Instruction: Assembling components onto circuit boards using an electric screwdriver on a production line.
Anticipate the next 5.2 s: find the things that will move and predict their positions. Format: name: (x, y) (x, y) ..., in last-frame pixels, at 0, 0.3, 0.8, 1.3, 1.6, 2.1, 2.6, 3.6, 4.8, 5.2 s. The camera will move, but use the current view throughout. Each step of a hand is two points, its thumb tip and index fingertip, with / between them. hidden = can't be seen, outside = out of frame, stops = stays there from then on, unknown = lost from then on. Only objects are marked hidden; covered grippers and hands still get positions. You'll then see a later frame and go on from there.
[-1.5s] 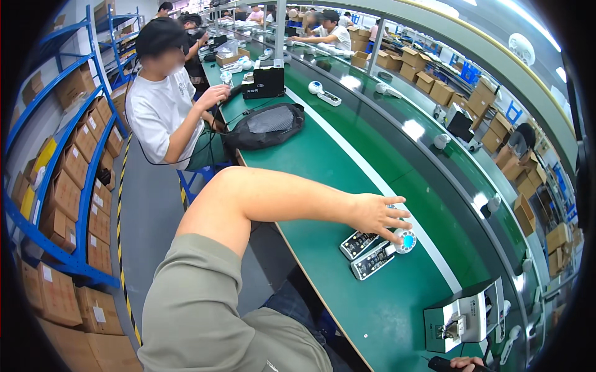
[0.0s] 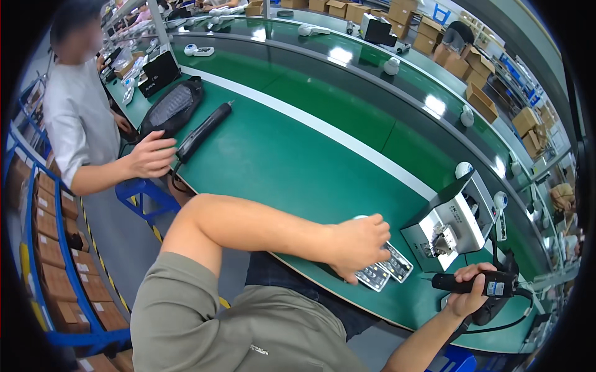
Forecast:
black electric screwdriver: (475, 284) (485, 287) (496, 265) (485, 286) (481, 286) (482, 282) (479, 284) (489, 278) (476, 305) (489, 269)
white handheld device with exposed circuit board: (384, 253) (385, 254) (399, 262) (399, 261) (399, 261) (399, 262) (399, 261) (396, 266) stops
white handheld device with exposed circuit board: (359, 266) (354, 268) (371, 275) (372, 273) (373, 274) (374, 275) (373, 274) (369, 278) stops
left hand: (350, 272)/(373, 250) (343, 273)/(371, 255) (359, 280)/(392, 259) (363, 278)/(391, 257) (364, 277)/(392, 256) (359, 278)/(391, 257) (359, 276)/(391, 258) (357, 280)/(390, 261) (360, 278)/(388, 260) (352, 274)/(382, 262)
right hand: (478, 275)/(482, 263) (488, 281)/(497, 264) (497, 263)/(499, 246) (486, 289)/(495, 269) (482, 284)/(490, 267) (483, 282)/(489, 268) (470, 280)/(478, 270) (486, 277)/(495, 256) (476, 308)/(486, 292) (485, 260)/(496, 244)

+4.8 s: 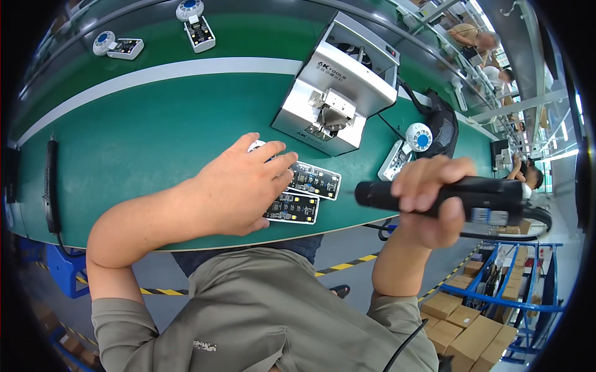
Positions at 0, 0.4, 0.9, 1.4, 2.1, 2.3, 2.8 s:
black electric screwdriver: (440, 198) (440, 141) (404, 150) (391, 151) (387, 131) (388, 131) (433, 133)
left hand: (263, 213)/(282, 174) (251, 215)/(275, 180) (255, 209)/(281, 180) (254, 208)/(282, 180) (254, 206)/(281, 177) (253, 205)/(281, 178) (258, 207)/(282, 180)
right hand: (442, 204)/(447, 174) (424, 128)/(433, 96) (388, 151)/(392, 115) (390, 152)/(383, 116) (372, 126)/(370, 105) (366, 127)/(372, 103) (430, 125)/(424, 97)

